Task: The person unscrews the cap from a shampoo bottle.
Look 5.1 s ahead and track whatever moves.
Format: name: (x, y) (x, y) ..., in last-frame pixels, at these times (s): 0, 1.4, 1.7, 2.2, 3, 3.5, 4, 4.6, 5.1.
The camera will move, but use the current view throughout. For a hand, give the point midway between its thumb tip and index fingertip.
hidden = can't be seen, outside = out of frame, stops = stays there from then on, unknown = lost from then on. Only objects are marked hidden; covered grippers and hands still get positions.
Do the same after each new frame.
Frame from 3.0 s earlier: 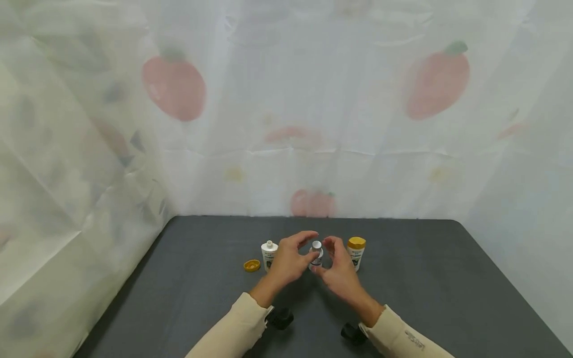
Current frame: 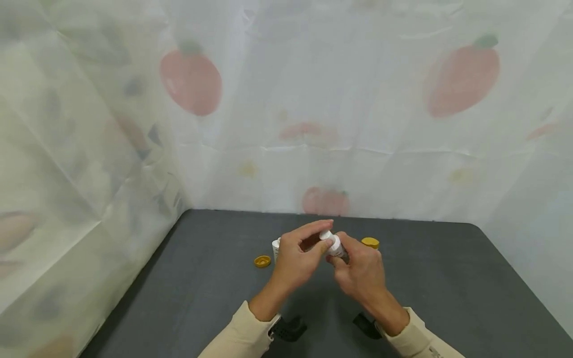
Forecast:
small white screw cap: (326, 237) (328, 243) (326, 245) (324, 243) (323, 246) (324, 244) (321, 247) (324, 246) (325, 244)
left hand: (328, 235) (325, 241) (324, 245) (324, 242) (323, 249) (321, 243) (322, 249) (325, 249) (324, 245)

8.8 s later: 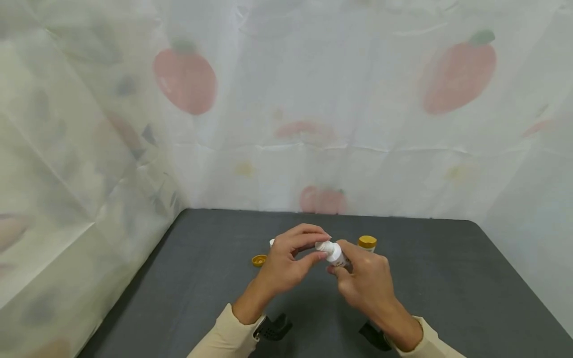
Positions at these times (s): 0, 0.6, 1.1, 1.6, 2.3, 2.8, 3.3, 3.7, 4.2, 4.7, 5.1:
small white screw cap: (323, 246) (322, 248) (321, 246) (324, 249) (321, 249) (321, 250) (321, 250) (320, 250) (313, 249) (309, 245) (306, 246)
left hand: (323, 250) (322, 253) (322, 250) (324, 252) (322, 253) (322, 254) (323, 256) (324, 256) (316, 257) (311, 248) (307, 249)

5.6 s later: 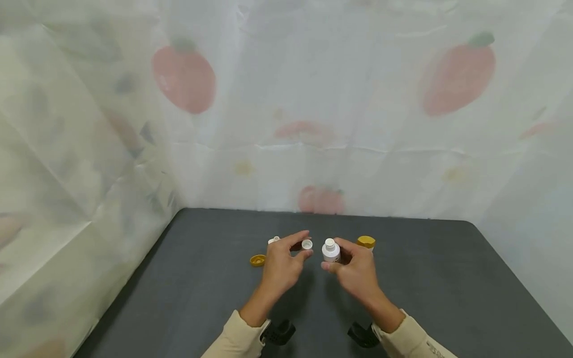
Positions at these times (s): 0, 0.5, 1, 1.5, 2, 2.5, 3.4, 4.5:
small round white bottle: (331, 254) (327, 253) (324, 253) (323, 251) (320, 252) (319, 254) (319, 256) (322, 259)
small white screw cap: (307, 245) (305, 247) (304, 250) (303, 252) (302, 254) (304, 255) (303, 257) (305, 260)
left hand: (305, 243) (304, 247) (302, 250) (300, 251) (299, 254) (300, 255) (299, 258) (300, 261)

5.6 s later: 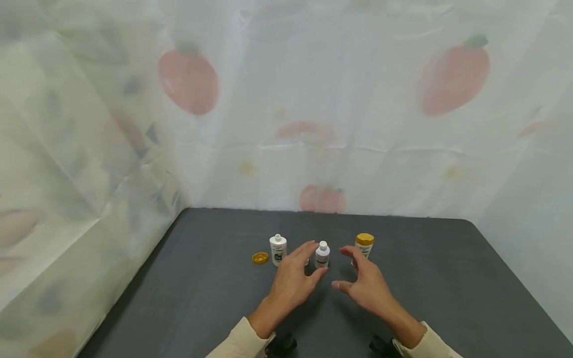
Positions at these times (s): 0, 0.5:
left hand: (317, 257) (332, 251)
right hand: (332, 267) (361, 274)

